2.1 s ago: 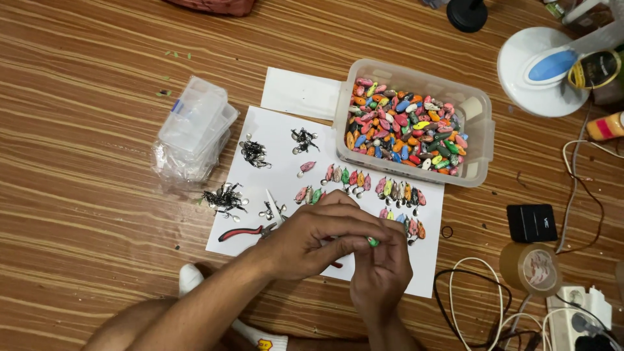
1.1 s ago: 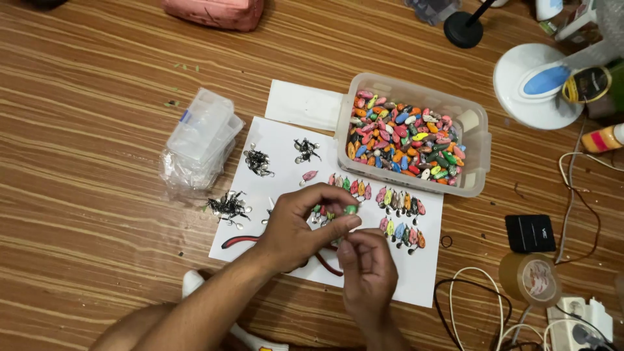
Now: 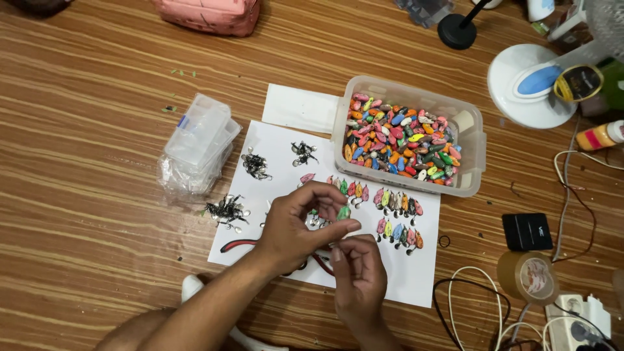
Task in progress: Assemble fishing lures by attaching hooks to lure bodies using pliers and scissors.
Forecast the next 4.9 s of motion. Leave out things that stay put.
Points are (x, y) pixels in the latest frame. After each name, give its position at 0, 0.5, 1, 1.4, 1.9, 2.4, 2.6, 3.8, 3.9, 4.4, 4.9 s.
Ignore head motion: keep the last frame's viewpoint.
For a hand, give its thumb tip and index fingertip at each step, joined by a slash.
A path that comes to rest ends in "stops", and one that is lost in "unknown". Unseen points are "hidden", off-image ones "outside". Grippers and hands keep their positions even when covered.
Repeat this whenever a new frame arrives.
green fishing lure: (343, 213) (345, 221) (346, 229) (347, 235) (347, 237) (349, 240) (349, 238) (369, 230) (371, 230) stops
left hand: (351, 230)/(344, 207) (355, 237)/(360, 226) (341, 230)/(344, 221) (348, 240)/(352, 229) (353, 244)/(354, 237) (356, 252)/(358, 243) (355, 251)/(356, 242) (356, 228)/(357, 227) (357, 226)/(360, 221) (358, 229)/(360, 226) (355, 232)/(360, 232)
right hand: (336, 256)/(339, 248) (363, 236)/(367, 230) (388, 227)/(404, 213) (362, 239)/(365, 219) (372, 247)/(370, 236) (370, 252)/(375, 251) (376, 253)/(382, 256) (371, 242)/(374, 226) (372, 242)/(375, 226) (382, 237)/(386, 229) (392, 232)/(394, 229)

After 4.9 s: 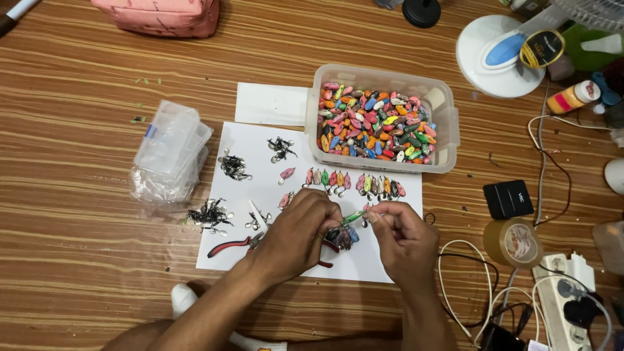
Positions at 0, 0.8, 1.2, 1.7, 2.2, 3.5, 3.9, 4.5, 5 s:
green fishing lure: (353, 216) (351, 212) (347, 219) (348, 217) (348, 218) (314, 197) (328, 205) (335, 235) (344, 234)
left hand: (332, 222)/(336, 221) (344, 225)/(348, 210) (338, 225)/(343, 222) (339, 225)/(344, 220) (342, 229)/(346, 215) (307, 204)/(317, 189) (319, 207)/(331, 190) (331, 230)/(346, 225) (335, 232)/(344, 227)
right hand: (370, 216)/(372, 213) (362, 216)/(361, 211) (361, 217)/(364, 210) (359, 220)/(358, 214) (358, 218)/(354, 213) (333, 219)/(327, 219) (314, 231)/(319, 228) (353, 231)/(349, 223) (351, 240)/(354, 231)

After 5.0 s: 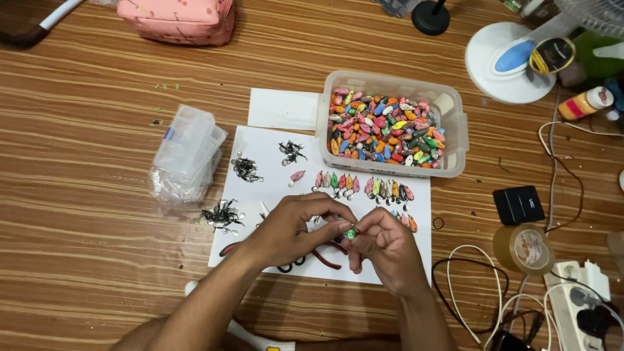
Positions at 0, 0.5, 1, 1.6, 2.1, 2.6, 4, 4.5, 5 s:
green fishing lure: (350, 233) (356, 222) (356, 226) (354, 224) (352, 227) (303, 227) (311, 250) (316, 261) (322, 261)
red-handled long-nose pliers: (317, 253) (317, 253) (317, 253) (317, 253) (317, 253) (310, 244) (356, 290) (349, 298) (365, 277)
left hand: (342, 230)/(350, 225) (350, 228)/(360, 211) (348, 237)/(361, 223) (344, 223)/(356, 213) (340, 228)/(354, 219) (308, 242)/(313, 217) (315, 271)/(318, 251) (317, 278)/(322, 256) (322, 275)/(328, 258)
right hand: (356, 239)/(359, 231) (364, 233)/(368, 222) (365, 243)/(373, 228) (355, 244)/(369, 235) (351, 240)/(366, 232) (325, 257)/(331, 236) (375, 271)/(367, 253) (371, 276)/(364, 257) (369, 273)/(377, 267)

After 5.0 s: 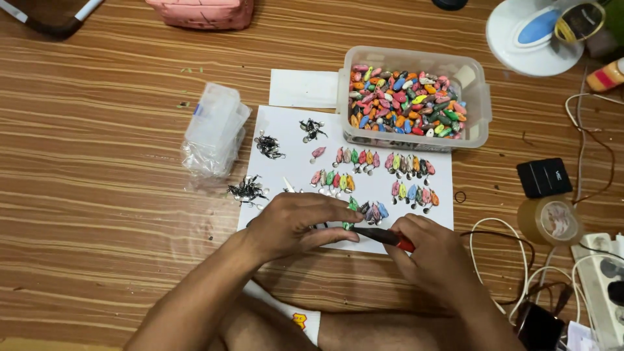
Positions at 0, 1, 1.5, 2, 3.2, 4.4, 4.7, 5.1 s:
green fishing lure: (347, 225) (356, 208) (364, 229) (366, 234) (358, 230) (352, 227) (352, 227) (353, 233)
red-handled long-nose pliers: (390, 238) (410, 221) (414, 263) (417, 270) (408, 254) (395, 249) stops
left hand: (347, 239)/(353, 221) (346, 209)/(359, 199) (353, 241)/(366, 223) (353, 236)/(373, 223) (355, 256)/(370, 222) (351, 246)/(370, 218) (348, 244)/(368, 219) (350, 246)/(367, 226)
right hand: (390, 245)/(398, 240) (385, 226)/(385, 216) (366, 251)/(384, 238) (361, 256)/(383, 247) (367, 250)/(373, 245) (393, 255)/(392, 254) (400, 260)/(392, 245) (398, 260)/(384, 238)

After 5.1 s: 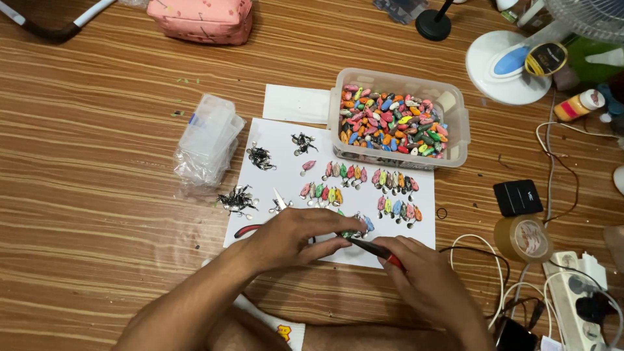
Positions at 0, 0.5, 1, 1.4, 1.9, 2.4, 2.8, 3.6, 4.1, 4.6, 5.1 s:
green fishing lure: (346, 235) (344, 240) (341, 240) (340, 242) (340, 243) (339, 237) (343, 217) (363, 235) (364, 237) (361, 229) (360, 225)
red-handled long-nose pliers: (383, 253) (380, 256) (378, 256) (373, 258) (374, 256) (369, 250) (363, 237) (417, 242) (418, 245) (412, 269) (400, 239)
left hand: (342, 248)/(360, 228) (340, 248)/(349, 232) (339, 248)/(344, 236) (340, 253)/(340, 240) (341, 255)/(341, 241) (341, 246)/(338, 233) (324, 207)/(335, 192) (362, 246)/(370, 234) (359, 247)/(370, 233) (354, 237)/(362, 224) (350, 228)/(363, 213)
right hand: (387, 264)/(374, 243) (389, 267)/(368, 246) (388, 264)/(370, 247) (380, 269)/(361, 249) (373, 264)/(363, 250) (364, 247)/(371, 243) (355, 242)/(362, 250) (373, 251)/(374, 235) (374, 251)/(376, 230) (370, 259)/(376, 241) (373, 241)/(372, 229)

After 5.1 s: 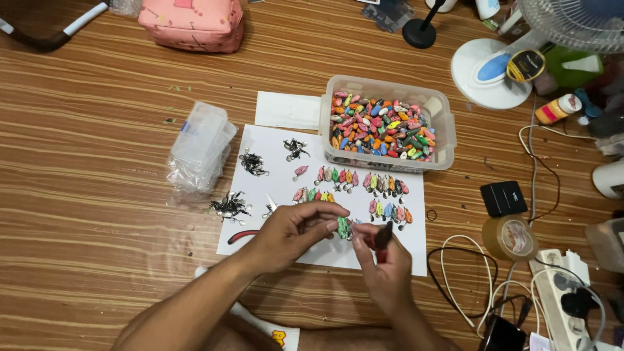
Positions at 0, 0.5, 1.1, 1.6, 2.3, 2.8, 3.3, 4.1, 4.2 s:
green fishing lure: (343, 227) (338, 226) (336, 226) (341, 231) (342, 230) (339, 229) (337, 227) (329, 224) (329, 223)
red-handled long-nose pliers: (382, 239) hidden hidden (311, 249) stops
left hand: (334, 230)/(346, 215) (333, 246)/(339, 209) (331, 246)/(340, 214) (331, 232)/(342, 221) (333, 233)/(345, 220) (327, 228)/(341, 220) (325, 225)/(339, 215) (327, 245)/(333, 201) (325, 243)/(331, 207)
right hand: (357, 242)/(356, 230) (311, 238)/(309, 216) (312, 241)/(306, 232) (344, 248)/(353, 233) (338, 247)/(351, 233) (334, 248)/(350, 236) (326, 243)/(350, 234) (316, 257)/(328, 246) (331, 243)/(338, 223)

